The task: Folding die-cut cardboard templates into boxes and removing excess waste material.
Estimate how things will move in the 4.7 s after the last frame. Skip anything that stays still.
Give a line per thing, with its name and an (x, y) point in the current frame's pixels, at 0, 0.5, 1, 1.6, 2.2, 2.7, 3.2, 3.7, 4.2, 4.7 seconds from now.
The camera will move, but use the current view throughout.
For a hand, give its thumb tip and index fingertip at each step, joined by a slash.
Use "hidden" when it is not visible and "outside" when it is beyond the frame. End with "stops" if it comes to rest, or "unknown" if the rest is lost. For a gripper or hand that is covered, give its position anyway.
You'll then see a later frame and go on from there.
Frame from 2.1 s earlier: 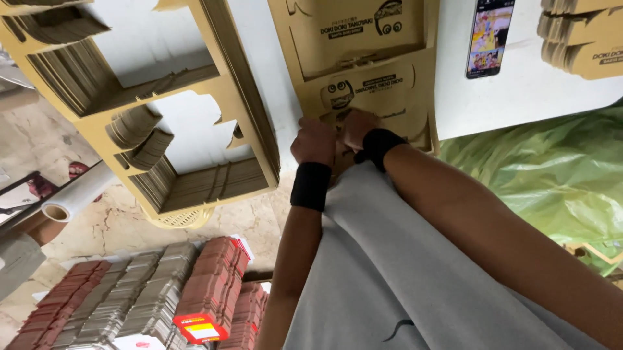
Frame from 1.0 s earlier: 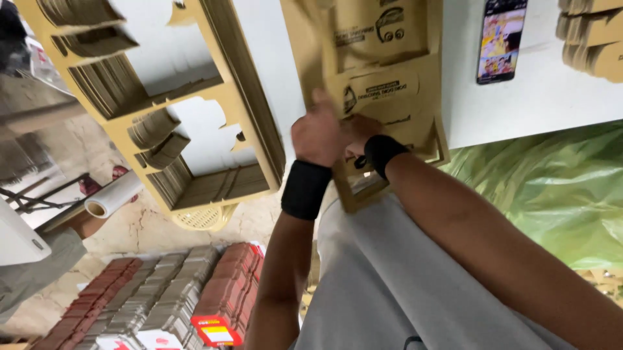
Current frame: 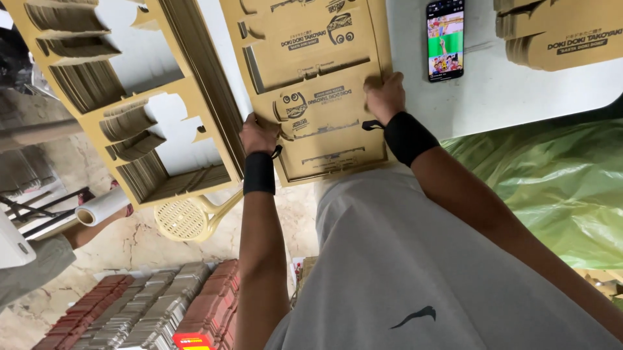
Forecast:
left hand: (278, 127)/(264, 117) (288, 117)/(256, 99) (359, 95)/(304, 64) (349, 99)/(299, 62) (348, 101)/(302, 60) (363, 91)/(304, 63) (374, 104)/(312, 73) (373, 100)/(312, 74) (372, 103)/(311, 73) (368, 105)/(311, 76)
right hand: (365, 83)/(384, 79) (370, 84)/(378, 78) (369, 85)/(374, 87) (354, 90)/(380, 99) (354, 93)/(378, 101) (381, 101)/(377, 96) (382, 104)/(384, 100) (378, 106)/(384, 104) (377, 112)/(381, 108) (371, 114)/(377, 112)

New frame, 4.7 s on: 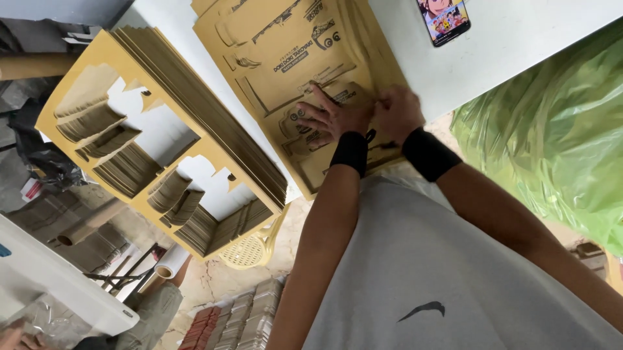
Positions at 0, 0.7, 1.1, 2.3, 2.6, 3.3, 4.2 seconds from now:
left hand: (374, 95)/(308, 88) (367, 98)/(308, 89) (373, 122)/(334, 88) (351, 97)/(306, 89) (355, 90)/(302, 89) (354, 100)/(300, 92) (288, 123)/(271, 112)
right hand: (380, 101)/(386, 96) (373, 117)/(375, 119) (390, 109)/(392, 105) (379, 87)/(390, 80) (360, 91)/(368, 90) (371, 67)/(374, 77) (373, 63)/(379, 80)

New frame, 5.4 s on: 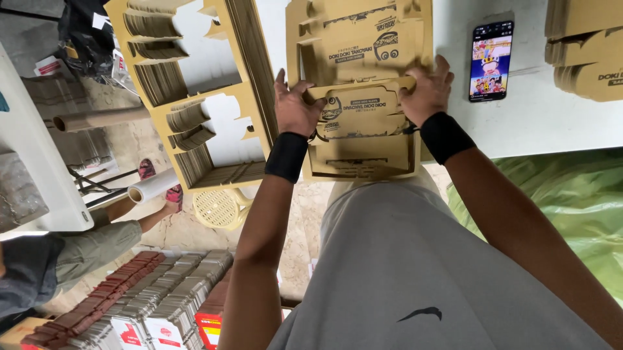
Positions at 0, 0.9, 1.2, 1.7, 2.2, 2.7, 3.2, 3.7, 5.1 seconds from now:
bunch of brown cardboard waste frames: (360, 86) (335, 75) (204, 98) (113, 143) (115, 105) (202, 94) (194, 94) stops
thin brown cardboard waste frame: hidden hidden hidden hidden hidden (283, 99) (283, 99) (364, 85) (367, 82)
left hand: (325, 100)/(314, 86) (254, 118)/(228, 86) (124, 149)/(88, 132) (55, 180)/(26, 170) (70, 137)/(43, 122) (171, 115)/(167, 102) (168, 117)/(153, 93) (175, 146)/(137, 123) (334, 140)/(308, 128)
right hand: (405, 91)/(407, 77) (433, 74)/(442, 38) (297, 83)/(295, 58) (180, 132)/(169, 114) (167, 100)/(152, 78) (233, 96)/(234, 79) (211, 99)/(223, 72) (396, 141)/(403, 136) (402, 109)/(424, 109)

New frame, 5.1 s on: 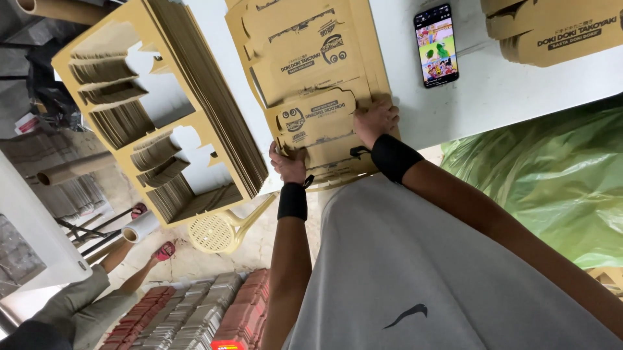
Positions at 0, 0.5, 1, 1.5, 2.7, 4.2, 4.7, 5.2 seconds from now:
thin brown cardboard waste frame: (319, 91) (317, 92) (318, 92) (319, 93) (283, 111) (15, 163) (134, 137) (141, 134)
left hand: (303, 151)/(275, 144) (336, 145)/(306, 121) (362, 133)/(345, 98) (365, 143)/(344, 96) (241, 121)/(234, 125) outside (100, 162)/(80, 147) (121, 156)/(115, 153)
right hand: (359, 110)/(381, 106) (366, 105)/(371, 104) (375, 108)/(380, 106) (377, 154)/(383, 134) (359, 173)/(362, 152) (110, 162)/(111, 141) (193, 137)/(195, 129) (192, 132)/(191, 117)

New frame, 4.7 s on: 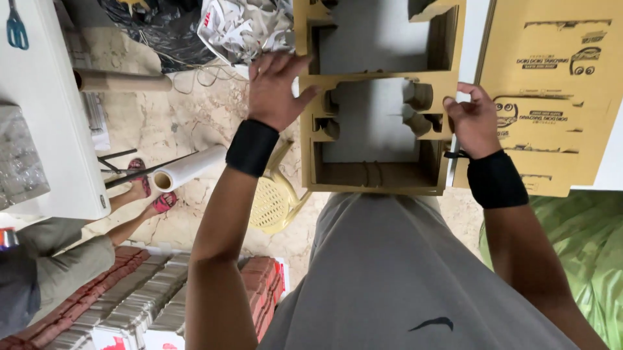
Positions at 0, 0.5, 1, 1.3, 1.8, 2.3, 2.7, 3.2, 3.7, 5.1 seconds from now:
bunch of printed takoyaki box blanks: (535, 141) (535, 141) (535, 141) (535, 141) (519, 148) (510, 128) (553, 151) outside outside outside
left hand: (318, 89)/(309, 62) (328, 91)/(322, 85) (329, 93)/(322, 89) (332, 90)/(324, 72) (501, 183)/(498, 172) (469, 155)/(441, 145) (530, 167)/(512, 165) outside outside outside
right hand: (448, 101)/(453, 93) (455, 95)/(466, 78) (431, 81)/(429, 70) (483, 87)/(491, 76) (567, 174)/(567, 172) (555, 174)/(565, 169) (575, 183)/(571, 171) outside outside outside

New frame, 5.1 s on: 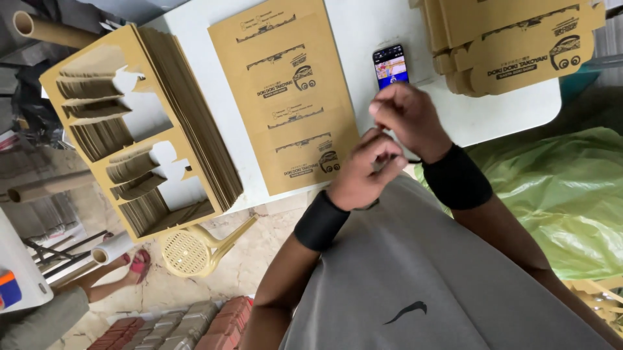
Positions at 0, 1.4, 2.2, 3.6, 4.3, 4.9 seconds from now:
left hand: (404, 159)/(398, 161) (370, 200)/(362, 206) (370, 175)/(369, 185) (331, 151)/(326, 157) (296, 136)/(298, 145) (314, 138)/(312, 145)
right hand: (374, 109)/(375, 106) (359, 239)/(323, 161) (351, 228)/(347, 129) (364, 224)/(353, 132) (332, 212)/(329, 196) (331, 200)/(332, 197)

